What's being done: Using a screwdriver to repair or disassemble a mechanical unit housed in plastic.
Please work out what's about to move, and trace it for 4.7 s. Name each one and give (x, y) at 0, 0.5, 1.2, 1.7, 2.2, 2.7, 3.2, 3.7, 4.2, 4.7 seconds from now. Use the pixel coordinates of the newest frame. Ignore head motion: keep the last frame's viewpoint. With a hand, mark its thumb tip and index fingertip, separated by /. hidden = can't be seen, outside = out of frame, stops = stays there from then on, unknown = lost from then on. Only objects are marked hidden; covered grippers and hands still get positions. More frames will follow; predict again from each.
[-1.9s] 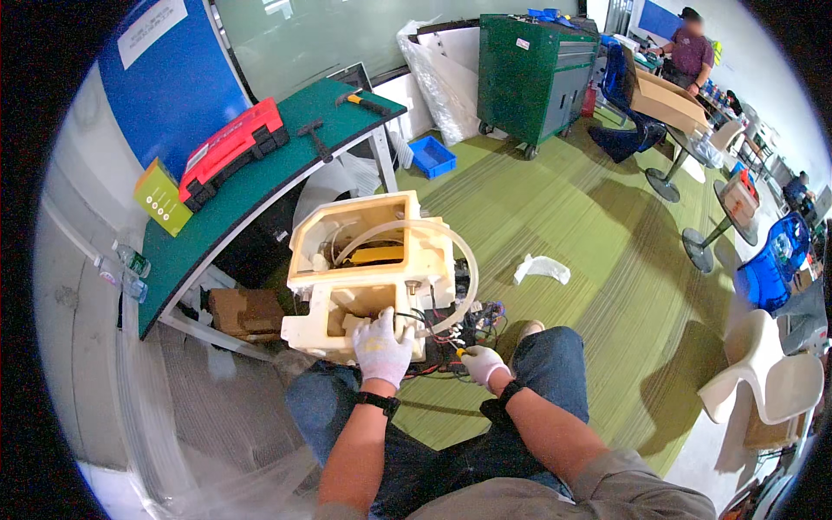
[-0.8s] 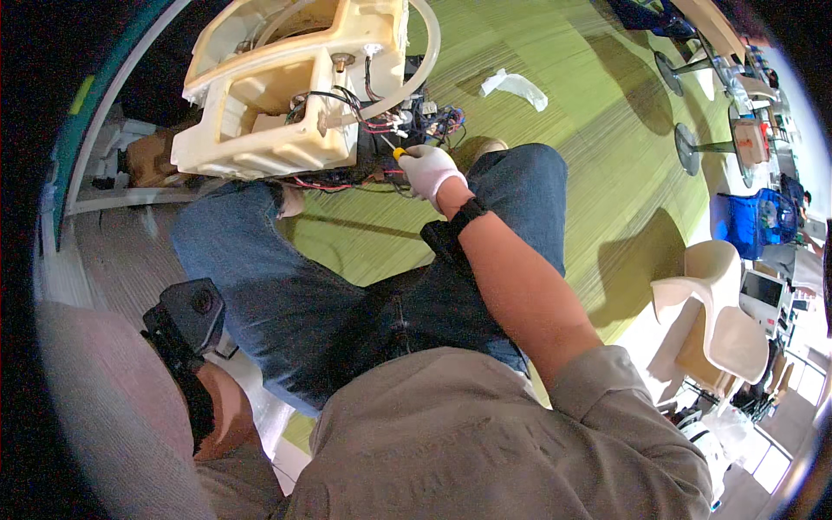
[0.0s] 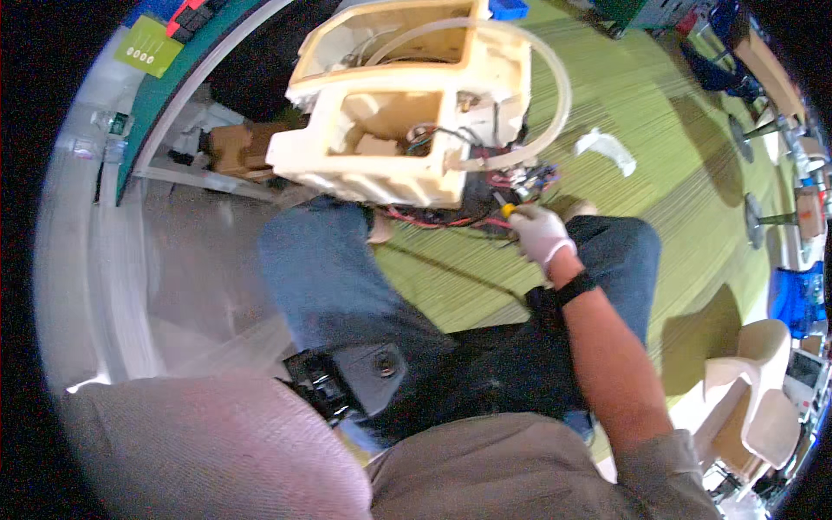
yellow and black screwdriver: (508, 211) (503, 208) (500, 217) (507, 201) (506, 204) (496, 207) (498, 207) (508, 208) (507, 202) (537, 180)
left hand: (281, 188)/(241, 159) (367, 138)/(338, 109) (464, 197)/(461, 192) (445, 221)/(436, 215) (452, 233)/(443, 227) (450, 242)/(441, 233) (456, 242)/(451, 234) (465, 239)/(456, 235) (454, 238)/(444, 232) (486, 125)/(482, 116)
right hand: (511, 217)/(513, 214) (505, 216)/(505, 214) (503, 222)/(504, 221) (510, 207)/(508, 207) (508, 208)/(505, 206) (498, 211)/(497, 213) (500, 213)/(500, 214) (511, 212)/(507, 211) (507, 205)/(507, 204) (542, 189)/(535, 186)

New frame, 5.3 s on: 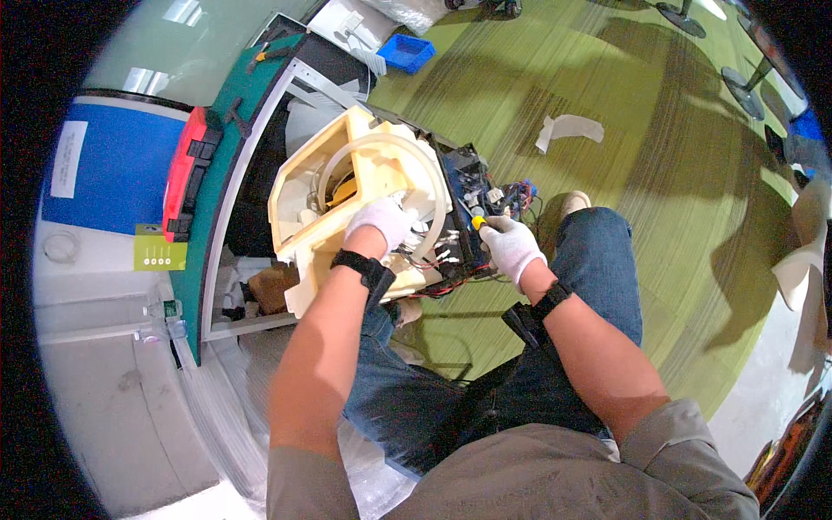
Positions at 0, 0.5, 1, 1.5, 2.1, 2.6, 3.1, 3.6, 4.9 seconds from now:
yellow and black screwdriver: (478, 224) (476, 225) (462, 222) (448, 218) (443, 218) (440, 218) (443, 221) stops
left hand: (410, 210)/(395, 212) (396, 215)/(399, 226) (391, 222)/(389, 226) (395, 227)/(390, 231) stops
right hand: (481, 229)/(480, 224) (478, 231)/(477, 229) (471, 226)/(470, 214) (450, 223)/(448, 211) (447, 224)/(443, 218) (447, 222)/(444, 214) (448, 224)/(444, 219) (459, 225)/(455, 220) (451, 225)/(449, 220)

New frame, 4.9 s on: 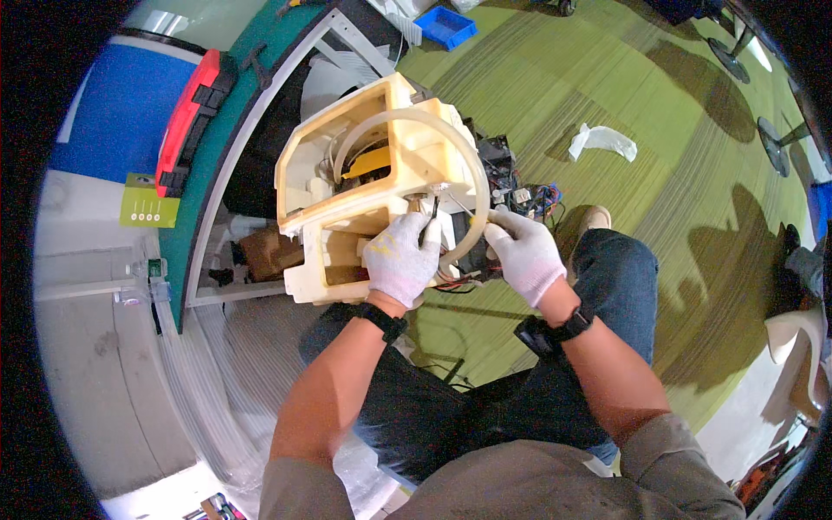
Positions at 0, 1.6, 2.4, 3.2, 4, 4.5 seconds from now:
yellow and black screwdriver: (485, 225) (514, 202) (527, 212) (481, 310) (465, 306) (450, 308)
left hand: (435, 224)/(428, 222) (414, 215)/(410, 215) (384, 213)/(382, 208) (398, 301)/(396, 297) (442, 291)/(459, 294) (378, 289)/(364, 274)
right hand: (492, 230)/(488, 222) (521, 208)/(515, 202) (528, 218)/(527, 215) (488, 325)/(488, 303) (470, 321)/(475, 299) (459, 323)/(457, 297)

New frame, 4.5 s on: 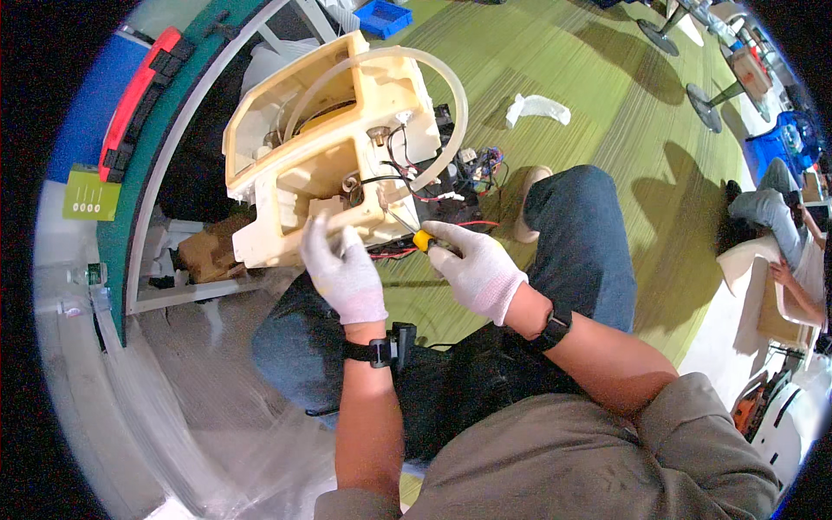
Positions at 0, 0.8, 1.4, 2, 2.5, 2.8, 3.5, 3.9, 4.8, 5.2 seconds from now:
yellow and black screwdriver: (422, 240) (415, 243) (422, 233) (412, 228) (418, 225) (407, 227) (433, 238) (461, 233) (472, 240) (468, 244)
left hand: (341, 231)/(324, 217) (351, 236)/(336, 213) (352, 237)/(336, 212) (355, 236)/(339, 208) (357, 236)/(339, 208) (356, 238)/(338, 210) (366, 235)/(339, 208) stops
right hand: (436, 253)/(428, 230) (424, 255)/(417, 231) (431, 241)/(415, 230) (420, 236)/(407, 224) (425, 229)/(414, 222) (413, 229)/(400, 229) (441, 240)/(427, 234) (464, 238)/(457, 230) (478, 250)/(477, 241) (474, 251)/(474, 245)

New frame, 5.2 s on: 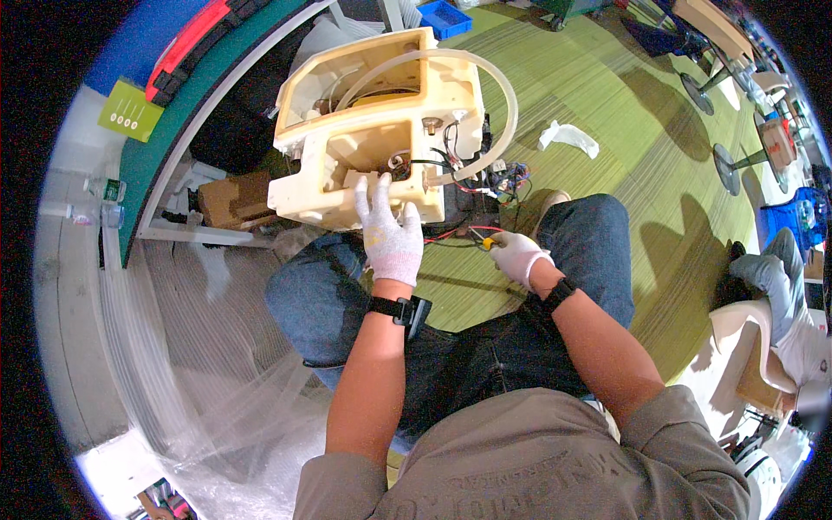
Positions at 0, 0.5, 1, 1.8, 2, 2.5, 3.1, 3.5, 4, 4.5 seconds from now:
yellow and black screwdriver: (487, 243) (484, 247) (461, 231) (455, 227) (458, 228) (465, 234) (471, 246) (473, 249) (465, 248) (447, 232)
left hand: (405, 206)/(386, 178) (406, 206)/(386, 178) (388, 179)/(388, 179) (390, 190)/(384, 181) (389, 189)/(383, 181) (384, 187)/(380, 180) (383, 180)/(373, 173) (397, 186)/(386, 183) (394, 181)/(386, 182) (378, 180)/(375, 182)
right hand: (492, 250)/(492, 246) (489, 252)/(490, 248) (468, 235)/(469, 232) (461, 229)/(466, 230) (466, 229)/(469, 229) (473, 236)/(474, 231) (480, 258)/(485, 252) (477, 262)/(485, 255) (467, 260)/(474, 250) (462, 247)/(466, 245)

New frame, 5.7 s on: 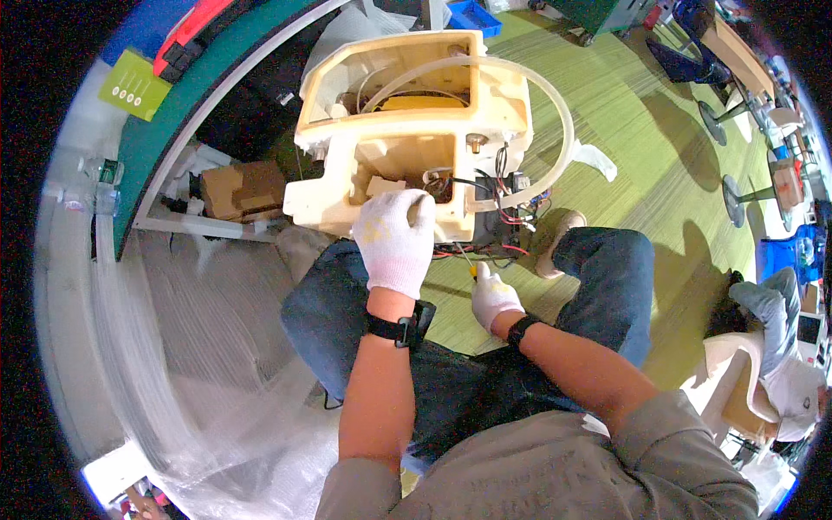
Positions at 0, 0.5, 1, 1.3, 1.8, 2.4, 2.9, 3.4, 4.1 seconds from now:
yellow and black screwdriver: (474, 270) (471, 274) (463, 255) (459, 256) (486, 247) (487, 222) (486, 246) stops
left hand: (425, 200)/(418, 196) (424, 205)/(417, 201) (416, 200)/(405, 198) (409, 202)/(397, 200) (416, 200)/(408, 198) stops
right hand: (482, 289)/(485, 272) (474, 289)/(478, 270) (463, 272)/(464, 267) (458, 272)/(461, 269) (493, 255)/(495, 252) (482, 239)/(482, 231) (495, 255)/(496, 252) (498, 254)/(506, 258) (502, 259)/(506, 257)

